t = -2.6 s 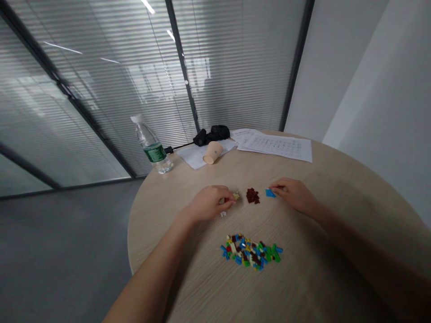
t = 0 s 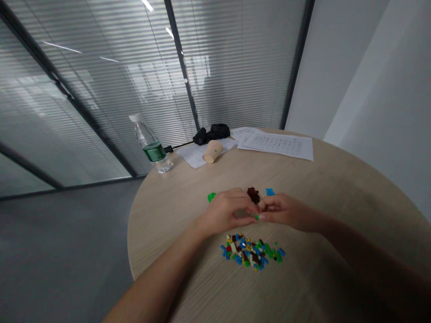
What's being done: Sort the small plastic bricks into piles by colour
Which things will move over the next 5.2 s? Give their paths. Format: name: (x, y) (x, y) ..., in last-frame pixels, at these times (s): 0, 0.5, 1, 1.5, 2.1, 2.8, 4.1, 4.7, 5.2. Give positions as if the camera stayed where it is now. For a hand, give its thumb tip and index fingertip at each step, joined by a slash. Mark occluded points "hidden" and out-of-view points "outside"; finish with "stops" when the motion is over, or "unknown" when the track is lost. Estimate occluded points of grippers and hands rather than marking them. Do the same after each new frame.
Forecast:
green brick: (257, 217) (214, 194) hidden hidden hidden hidden hidden hidden hidden
blue brick: (282, 252) (282, 252) (282, 252) (281, 252) (274, 217) (272, 190) hidden hidden hidden
left hand: (259, 221)/(257, 219) (213, 191)/(214, 191) (211, 194)/(210, 194) (212, 191)/(211, 191) (226, 195)/(227, 197) (236, 207)/(237, 210) (240, 225)/(245, 227) (242, 236)/(249, 238) (243, 227)/(248, 228)
right hand: (258, 219)/(262, 222) (260, 225)/(263, 229) (269, 238)/(271, 239) (290, 263)/(279, 251) (271, 229)/(273, 227) (277, 188)/(274, 188) (266, 207)/(263, 210) (260, 245)/(255, 246) (259, 240)/(258, 241)

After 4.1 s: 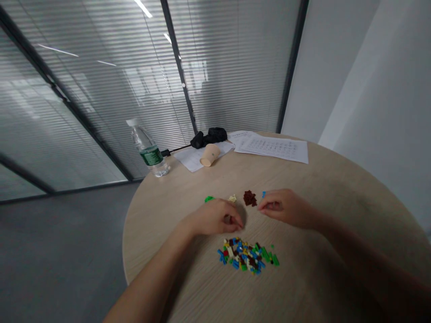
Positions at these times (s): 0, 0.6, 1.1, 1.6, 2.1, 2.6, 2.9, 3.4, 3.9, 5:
brown brick: hidden hidden hidden hidden (257, 245) (256, 199) (253, 201) hidden hidden hidden
brown brick: hidden hidden hidden hidden hidden hidden hidden hidden (251, 248) (249, 207)
left hand: (237, 229)/(242, 231) (239, 240)/(246, 242) (240, 231)/(245, 232) (241, 239)/(244, 240) (245, 239)/(246, 240) (244, 234)/(247, 235) (245, 236)/(247, 238) (245, 244)/(250, 245) (246, 251)/(251, 253) (245, 208)/(248, 211)
right hand: (263, 211)/(260, 213) (257, 249)/(252, 251) (256, 244)/(255, 245) (261, 252)/(254, 250) (262, 252)/(256, 248) (258, 198)/(258, 201) (256, 198)/(255, 203) (258, 197)/(255, 200) (252, 214)/(248, 218) (249, 211)/(249, 217)

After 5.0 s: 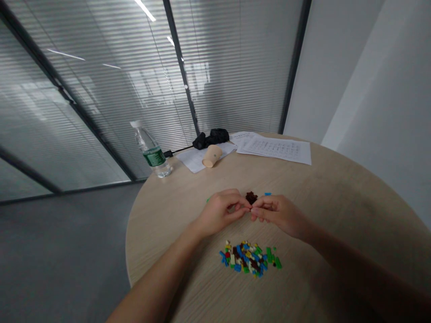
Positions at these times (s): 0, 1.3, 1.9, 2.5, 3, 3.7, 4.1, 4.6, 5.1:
brown brick: (251, 208) (257, 200) hidden hidden hidden hidden hidden hidden hidden
small blue brick: hidden (247, 243) (248, 232) (265, 194) (272, 195) hidden hidden hidden hidden
long green brick: (269, 252) (269, 252) (269, 252) (269, 252) (269, 252) (269, 252) (269, 252) (269, 254) (254, 216)
left hand: (248, 210)/(251, 212) (243, 247)/(247, 245) (243, 235)/(247, 233) (249, 214)/(252, 210) (249, 217)/(252, 216) (246, 242)/(251, 243) (241, 248)/(247, 246) (243, 246)/(245, 246) (252, 220)/(247, 219)
right hand: (251, 213)/(251, 219) (260, 200)/(258, 200) (257, 205)/(255, 207) (266, 196)/(266, 196) (276, 194)/(272, 195) (273, 193)/(268, 194) (270, 248)/(266, 253) (273, 251)/(267, 257) (259, 215)/(256, 217)

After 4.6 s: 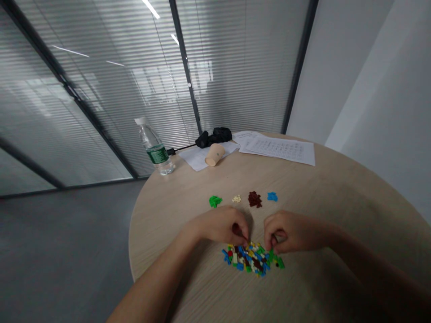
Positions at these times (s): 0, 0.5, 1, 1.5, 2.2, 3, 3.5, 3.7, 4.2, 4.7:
long green brick: (271, 253) (256, 215) (232, 196) (213, 200) hidden hidden hidden hidden hidden hidden
tiny green brick: (279, 247) (279, 247) (279, 247) (279, 247) (279, 247) (280, 247) (254, 211) (254, 212) (254, 209) (216, 200)
left hand: (245, 244)/(247, 245) (254, 220)/(250, 218) (224, 200)/(226, 199) (206, 201)/(206, 201) (204, 207)/(206, 207) (227, 207)/(229, 210) (246, 209)/(244, 202) (253, 215)/(250, 212) (252, 210)/(252, 211) (212, 201)/(211, 201)
right hand: (275, 250)/(269, 256) (261, 215)/(258, 217) (258, 213)/(250, 205) (260, 213)/(254, 211) (260, 216)/(254, 213) (286, 248)/(279, 251) (253, 213)/(255, 217) (252, 211)/(254, 217) (252, 208)/(258, 217) (256, 203)/(254, 207)

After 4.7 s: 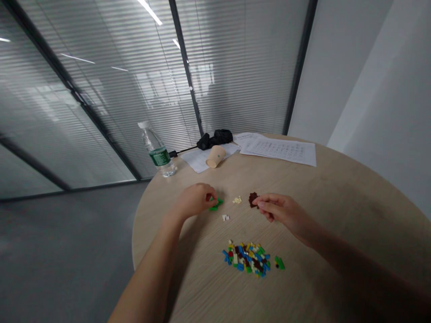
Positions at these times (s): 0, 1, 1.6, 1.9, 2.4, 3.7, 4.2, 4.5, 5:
green brick: (277, 260) (277, 260) (277, 260) (265, 235) (255, 212) (218, 202) hidden hidden hidden
green brick: (281, 262) (281, 262) (281, 262) (281, 262) (281, 262) (281, 262) (278, 254) (273, 247) (252, 214)
left hand: (213, 202)/(213, 202) (234, 211)/(236, 209) (234, 212)/(235, 212) (245, 215)/(244, 214) (255, 215)/(252, 215) (220, 192)/(216, 195) (212, 215)/(203, 219) (211, 208)/(207, 212) (248, 216)/(247, 214)
right hand: (256, 204)/(254, 208) (287, 273)/(277, 261) (285, 260)/(280, 264) (268, 237)/(269, 240) (254, 215)/(257, 221) (285, 251)/(276, 250) (283, 254)/(279, 255) (278, 248)/(277, 248) (254, 219)/(255, 220)

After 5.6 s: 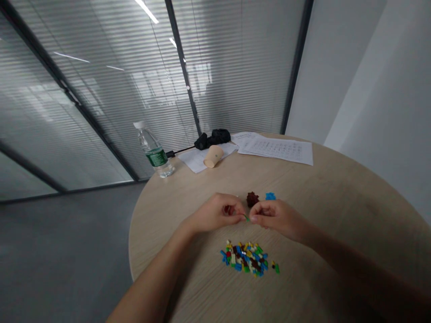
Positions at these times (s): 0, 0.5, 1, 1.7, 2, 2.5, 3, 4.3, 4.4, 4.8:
green brick: (246, 217) (212, 207) hidden hidden hidden hidden hidden hidden hidden hidden
small green brick: hidden hidden hidden hidden hidden (257, 253) (252, 215) (212, 199) (212, 199) hidden
left hand: (241, 218)/(240, 219) (208, 208)/(210, 208) (204, 208)/(207, 207) (212, 199)/(209, 202) (222, 203)/(220, 206) (233, 210)/(235, 213) (255, 219)/(252, 211) (207, 203)/(208, 204) stops
right hand: (250, 220)/(252, 222) (252, 218)/(251, 217) (253, 219)/(251, 216) (255, 244)/(252, 243) (259, 252)/(256, 253) (260, 254)/(260, 256) (251, 214)/(254, 217) (251, 215)/(251, 212) (251, 216)/(250, 213) (252, 219)/(250, 215)

